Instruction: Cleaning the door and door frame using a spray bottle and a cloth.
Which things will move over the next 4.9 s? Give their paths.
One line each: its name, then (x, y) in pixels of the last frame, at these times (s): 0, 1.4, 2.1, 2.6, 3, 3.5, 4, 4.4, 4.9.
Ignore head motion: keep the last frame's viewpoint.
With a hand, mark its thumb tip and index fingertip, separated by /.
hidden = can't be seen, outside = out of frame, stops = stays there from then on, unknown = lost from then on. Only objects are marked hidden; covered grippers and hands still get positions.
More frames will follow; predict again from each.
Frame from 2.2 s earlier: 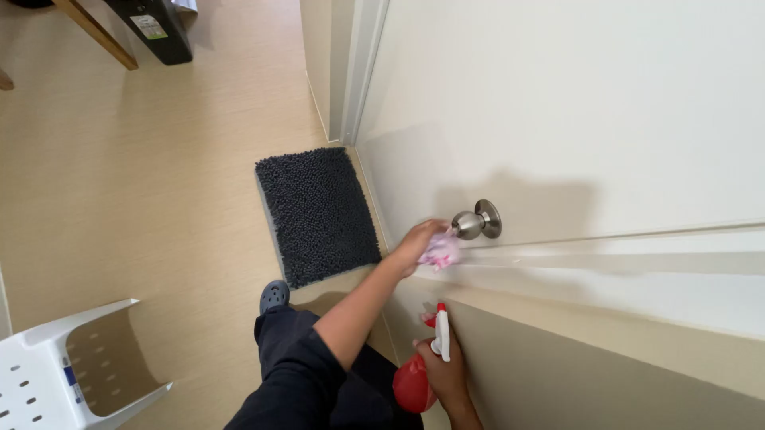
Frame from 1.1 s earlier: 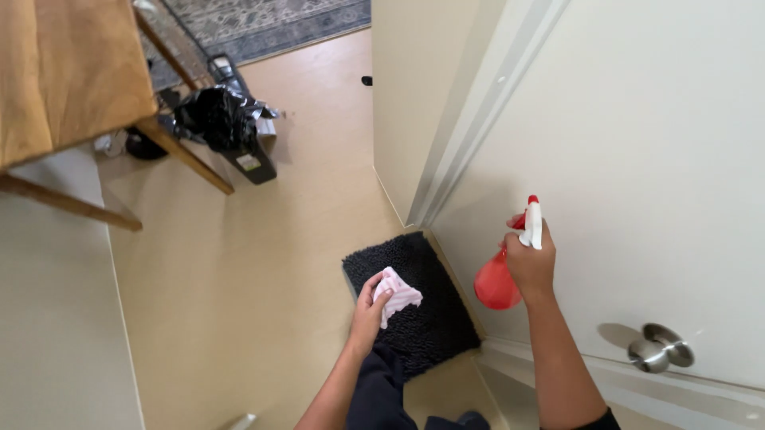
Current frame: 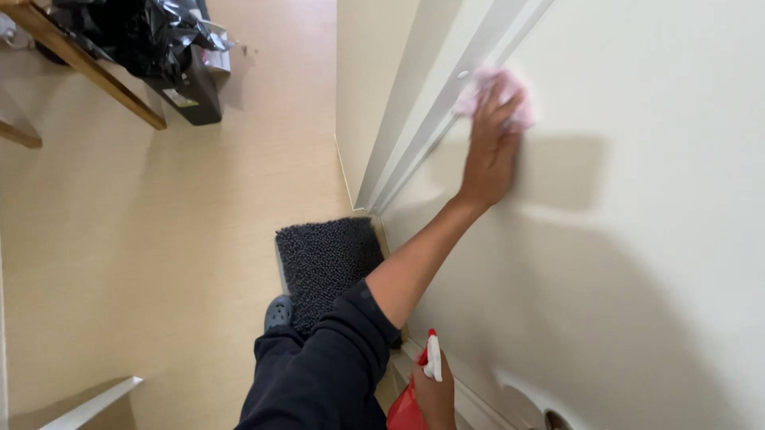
pink and white striped cloth: (496, 96) (420, 166) (411, 169) (423, 166) (518, 136) (537, 139) (454, 182) (419, 296) (378, 308)
red spray bottle: (414, 397) (406, 388) (401, 400) (400, 396) (405, 413) outside outside outside (431, 382)
left hand: (512, 126)/(517, 96) (433, 177)/(427, 156) (422, 169)/(408, 157) (441, 180)/(426, 161) (529, 190)/(524, 150) (558, 198)/(561, 160) (476, 214)/(469, 188) (408, 295)/(422, 290) (367, 305)/(383, 300)
right hand: (416, 362)/(424, 345) (413, 401)/(429, 368) (402, 385)/(408, 360) (401, 384)/(407, 357) unknown

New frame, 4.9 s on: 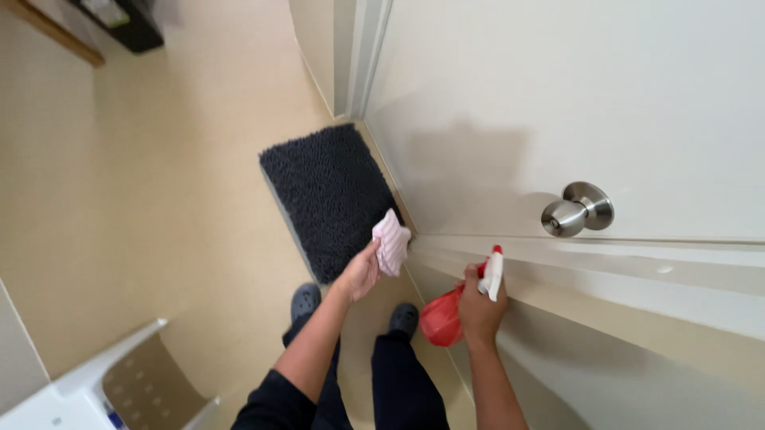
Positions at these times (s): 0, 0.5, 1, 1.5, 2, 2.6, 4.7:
pink and white striped cloth: (391, 241) (530, 140) (515, 176) (492, 145) (467, 132) (406, 194) (426, 88)
red spray bottle: (452, 311) (451, 340) (465, 349) (460, 339) (456, 331) (448, 316) hidden
left hand: (379, 238)/(395, 233) (525, 180)/(524, 157) (531, 187)/(527, 184) (513, 166)/(509, 144) (485, 151)/(469, 132) (388, 185)/(400, 185) (422, 106)/(427, 102)
right hand: (473, 263)/(478, 263) (458, 304)/(465, 302) (464, 336)/(471, 322) unknown

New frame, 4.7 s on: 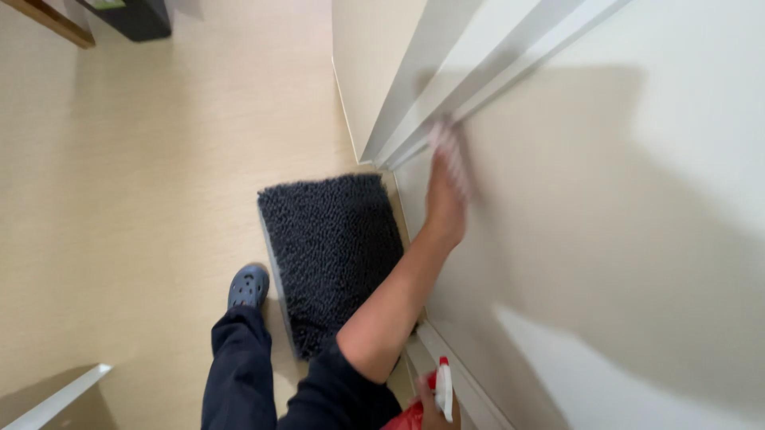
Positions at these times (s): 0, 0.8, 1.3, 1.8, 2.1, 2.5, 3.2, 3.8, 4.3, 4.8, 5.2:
pink and white striped cloth: (449, 153) (480, 203) (547, 276) (433, 312) (366, 327) (353, 333) (488, 264) (489, 239) (528, 270) (522, 281) (479, 237)
red spray bottle: hidden hidden hidden outside outside (380, 412) (410, 369) (426, 346) (419, 380) (409, 424) (461, 400)
left hand: (443, 177)/(448, 167) (508, 244)/(497, 212) (565, 327)/(569, 288) (426, 314)/(430, 300) (358, 326)/(368, 313) (344, 337)/(354, 321) (513, 299)/(502, 264) (508, 273)/(501, 262) (528, 309)/(534, 276) (525, 278)/(530, 265) (481, 257)/(488, 246)

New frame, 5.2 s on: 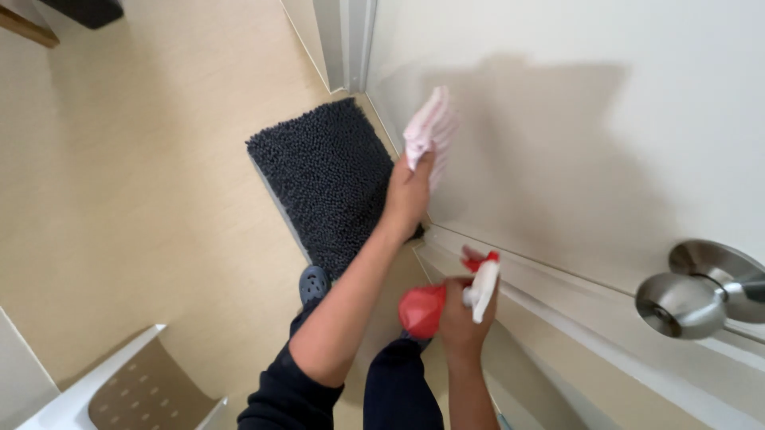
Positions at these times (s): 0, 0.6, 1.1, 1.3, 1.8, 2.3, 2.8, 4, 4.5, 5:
pink and white striped cloth: (430, 131) (408, 176) (509, 101) (478, 157) (533, 133) (602, 108) (585, 8) (414, 328) (466, 294) (473, 133)
red spray bottle: (435, 307) (458, 294) (468, 348) (460, 335) (444, 289) (456, 353) (467, 322) (448, 425) (446, 354) (436, 163)
left hand: (434, 152)/(443, 142) (415, 185)/(416, 175) (532, 120)/(496, 93) (480, 147)/(482, 151) (572, 158)/(549, 122) (613, 157)/(598, 97) (610, 36)/outside (402, 351)/(417, 325) (430, 333)/(442, 286) (436, 219)/(434, 120)
right hand: (452, 280)/(473, 253) (468, 261)/(478, 233) (450, 290)/(452, 268) (446, 300)/(447, 280) (444, 304)/(452, 285) (450, 312)/(461, 292) (471, 295)/(479, 264) (454, 409)/(476, 296) (441, 362)/(452, 313) (423, 157)/(466, 110)

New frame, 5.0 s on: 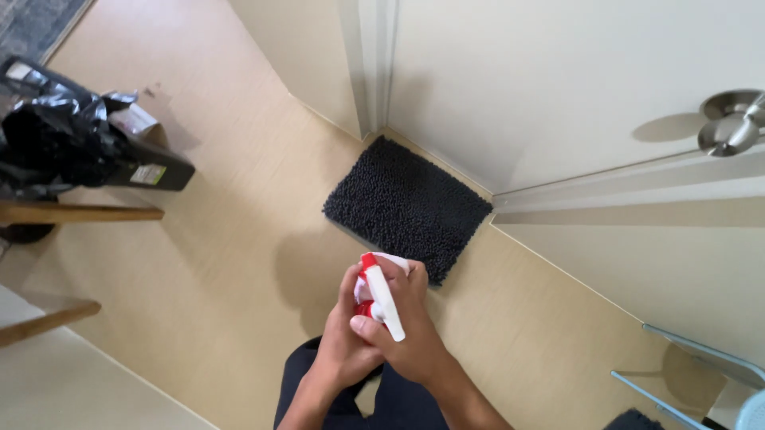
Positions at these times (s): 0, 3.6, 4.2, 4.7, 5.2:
pink and white striped cloth: (390, 263) (459, 171) (449, 193) (457, 168) (527, 234)
red spray bottle: (375, 306) hidden hidden (274, 194) (285, 184)
left hand: (403, 336)/(359, 262) (455, 179)/(463, 182) (376, 201)/(384, 197) (266, 211)/(279, 201) (285, 193)/(305, 169)
right hand: (360, 322)/(371, 262) (458, 172)/(459, 170) (452, 192)/(449, 189) (450, 169)/(451, 159) (555, 263)/(571, 215)

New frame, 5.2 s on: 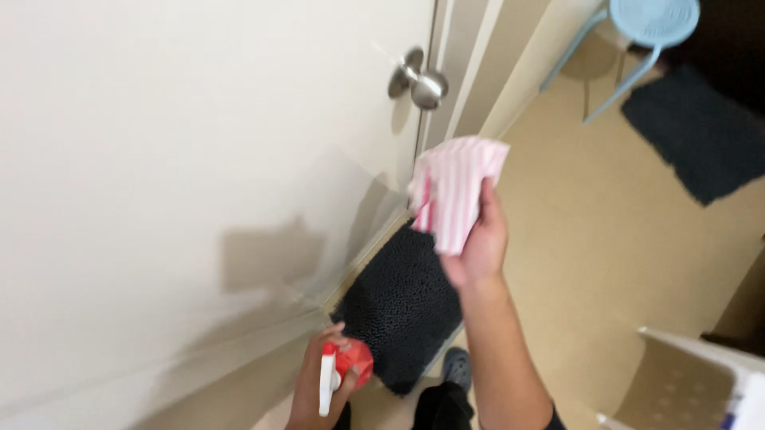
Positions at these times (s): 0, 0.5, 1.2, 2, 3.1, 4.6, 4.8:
pink and white striped cloth: (454, 189) (433, 79) (465, 118) outside hidden (487, 69) outside
red spray bottle: (345, 365) (323, 380) (357, 239) outside outside (400, 188) (398, 195)
white door with round knob: (203, 155) (210, 79) outside stops
left hand: (352, 368)/(339, 342) (328, 372)/(306, 339) (371, 203)/(351, 182) outside outside (407, 171)/(400, 137) (406, 175)/(398, 144)
right hand: (482, 179)/(449, 157) (420, 90)/(437, 80) (485, 87)/(462, 99) outside unknown

